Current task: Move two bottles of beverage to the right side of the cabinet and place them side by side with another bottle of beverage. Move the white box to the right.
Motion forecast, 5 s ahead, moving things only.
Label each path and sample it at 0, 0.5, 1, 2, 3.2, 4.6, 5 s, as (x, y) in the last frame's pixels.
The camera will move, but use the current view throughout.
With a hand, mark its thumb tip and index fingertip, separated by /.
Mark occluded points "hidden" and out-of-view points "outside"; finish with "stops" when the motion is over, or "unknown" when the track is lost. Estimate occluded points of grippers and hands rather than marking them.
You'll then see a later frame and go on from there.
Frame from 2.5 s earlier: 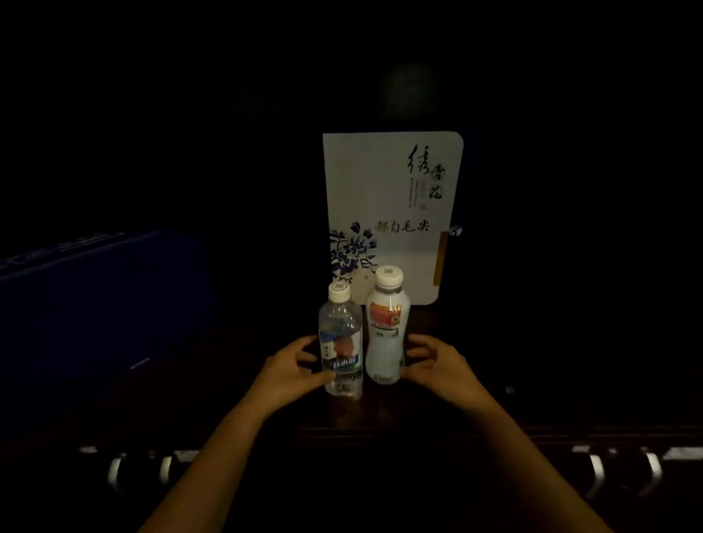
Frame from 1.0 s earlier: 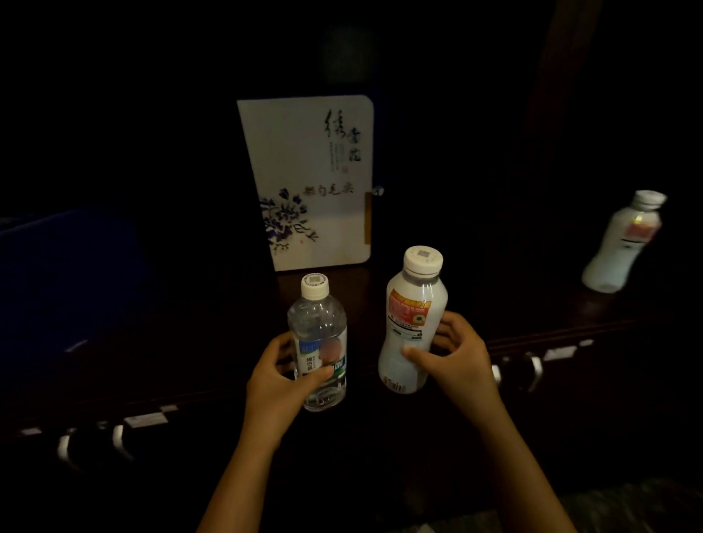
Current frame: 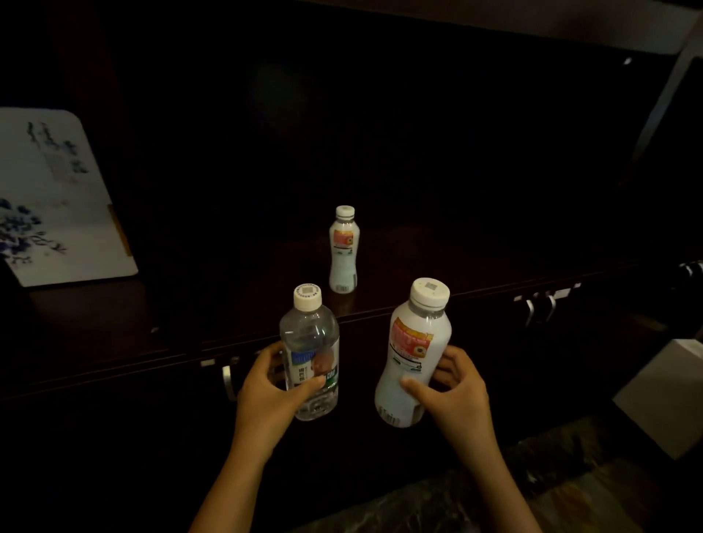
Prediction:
clear plastic bottle with blue label: (311, 354) (301, 271) (297, 261) stops
white beverage bottle: (414, 354) (406, 256) (384, 234) (381, 235) (353, 240) hidden hidden
left hand: (322, 375)/(295, 338) (313, 284)/(290, 264) (308, 272)/(285, 257) (309, 272)/(287, 258) (113, 387)/(70, 345) outside outside
right hand: (400, 378)/(424, 346) (396, 281)/(412, 261) (375, 260)/(386, 241) (374, 265)/(382, 247) (216, 362)/(222, 322) (27, 273)/(61, 244) (87, 200)/(131, 172)

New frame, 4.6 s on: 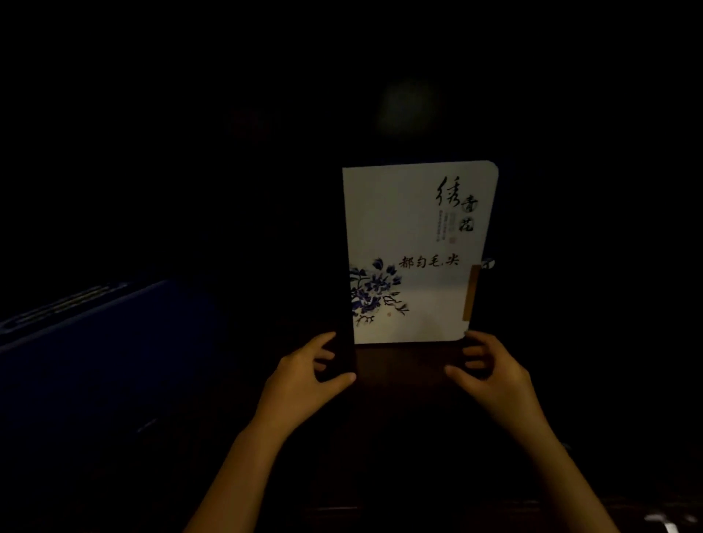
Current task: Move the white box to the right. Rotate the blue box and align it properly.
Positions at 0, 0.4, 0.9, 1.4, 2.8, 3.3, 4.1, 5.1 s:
white tea box with blue flowers: (415, 254) (414, 252) (414, 253) (416, 271) (468, 348) (323, 350) stops
dark blue gift box: (99, 374) (99, 374) (99, 374) (99, 374) (99, 374) (99, 374) (99, 374) (63, 364)
left hand: (355, 370)/(332, 324) (358, 274)/(325, 243) (373, 261)/(351, 245) (361, 285)/(343, 265) (378, 361)/(351, 320) (311, 409)/(272, 363) outside outside
right hand: (445, 363)/(467, 325) (470, 265)/(519, 230) (473, 260)/(504, 239) (484, 277)/(516, 250) (550, 348)/(585, 311) (545, 385)/(607, 337) (23, 378)/(38, 304) outside

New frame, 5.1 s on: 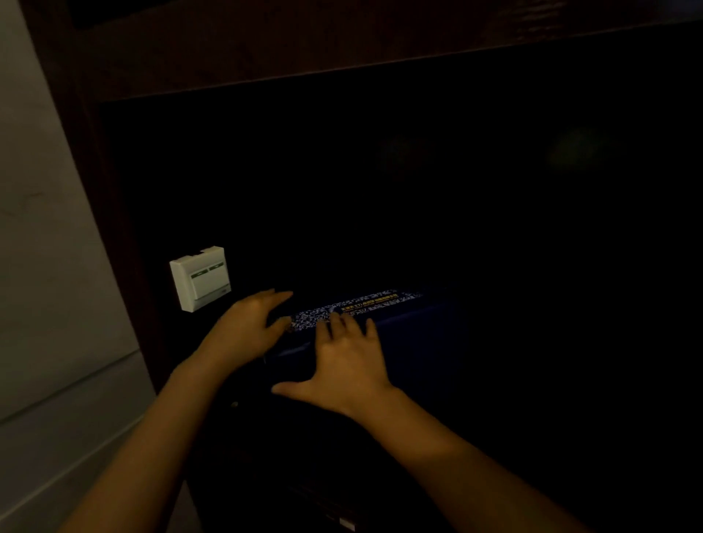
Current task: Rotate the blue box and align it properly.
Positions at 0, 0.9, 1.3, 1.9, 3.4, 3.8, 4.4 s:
dark blue gift box: (368, 357) (364, 371) (422, 404) (446, 409) (445, 394) (460, 404) (469, 420)
left hand: (292, 318)/(291, 286) (311, 355)/(327, 326) (410, 414)/(435, 369) (422, 427)/(476, 341) (454, 379)/(445, 308) (391, 376)/(380, 308) (397, 386)/(393, 322)
right hand: (276, 386)/(322, 312) (297, 411)/(335, 328) (465, 441)/(439, 340) (424, 435)/(488, 359) (583, 416)/(568, 339) (570, 413)/(597, 349) (605, 438)/(632, 373)

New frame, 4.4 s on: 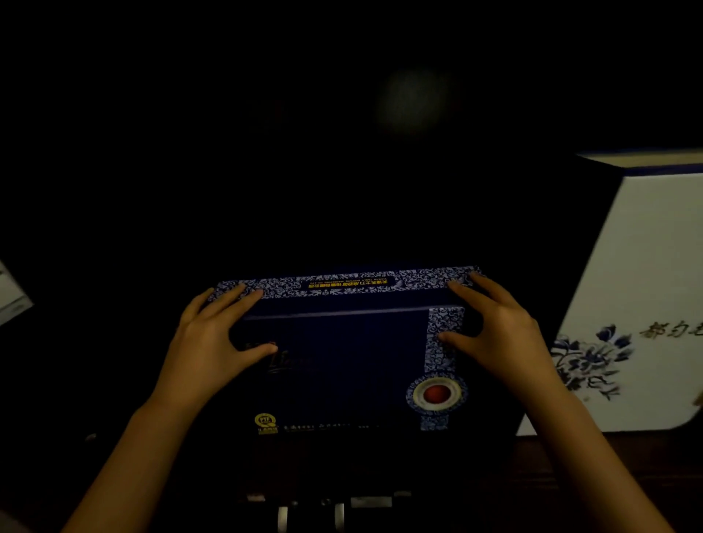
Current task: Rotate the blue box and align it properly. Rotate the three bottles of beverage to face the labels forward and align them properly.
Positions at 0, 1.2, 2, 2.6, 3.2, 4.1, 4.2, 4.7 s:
dark blue gift box: (343, 357) (370, 373) hidden hidden hidden hidden hidden hidden
left hand: (271, 350)/(253, 288) (422, 390)/(402, 312) outside outside outside outside outside outside
right hand: (443, 334)/(454, 277) (538, 400)/(530, 328) outside outside outside outside outside outside

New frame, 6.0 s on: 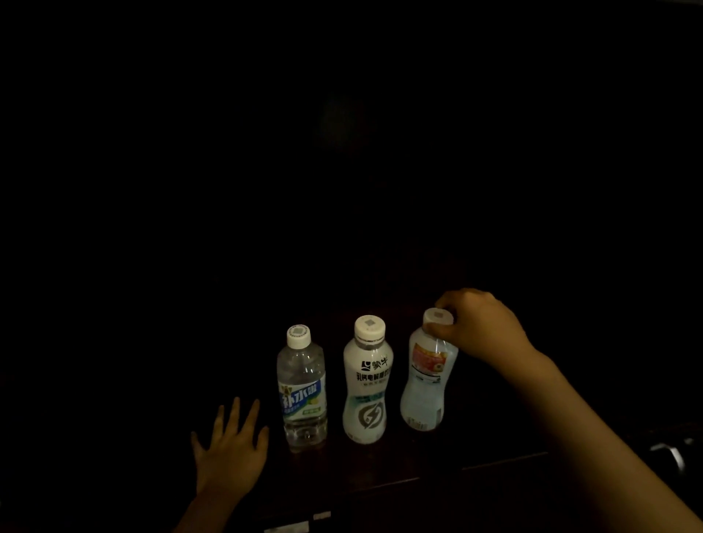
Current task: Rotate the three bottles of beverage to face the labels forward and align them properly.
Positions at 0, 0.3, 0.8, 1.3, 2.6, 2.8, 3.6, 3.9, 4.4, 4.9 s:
white beverage bottle: (429, 370) (431, 371) (432, 374) (436, 375) (410, 374) (409, 374) (397, 376) stops
left hand: (265, 421)/(251, 392) (265, 422)/(251, 393) (266, 422)/(251, 393) (265, 423)/(251, 394) (263, 423)/(250, 394) (263, 423)/(250, 394) (263, 424)/(249, 395) (263, 425)/(251, 395) (268, 412)/(256, 384) (197, 407)/(183, 350)
right hand: (427, 321)/(441, 317) (437, 330)/(428, 309) (435, 330)/(431, 313) (438, 330)/(431, 309) (416, 411)/(419, 376) (412, 412)/(417, 377) (397, 415)/(406, 383) (397, 415)/(404, 384) (395, 415)/(412, 398) (266, 404)/(293, 343)

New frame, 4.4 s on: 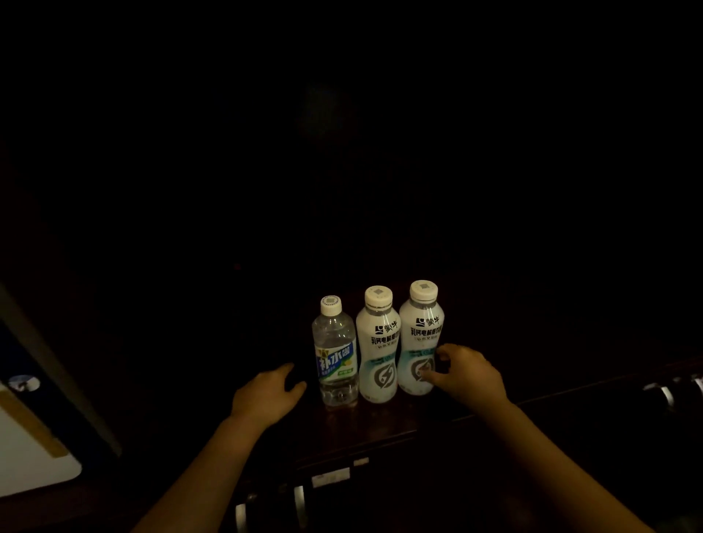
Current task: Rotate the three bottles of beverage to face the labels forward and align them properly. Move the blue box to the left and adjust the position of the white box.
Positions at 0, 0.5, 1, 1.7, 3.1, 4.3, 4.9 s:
white tea box with blue flowers: (30, 434) (30, 434) (30, 434) (30, 434) (30, 434) (30, 434) outside
left hand: (305, 377)/(290, 356) (259, 363)/(238, 320) outside outside outside outside outside
right hand: (419, 370)/(433, 356) (319, 355)/(334, 305) (17, 454)/(50, 347) outside outside outside outside/(32, 274)

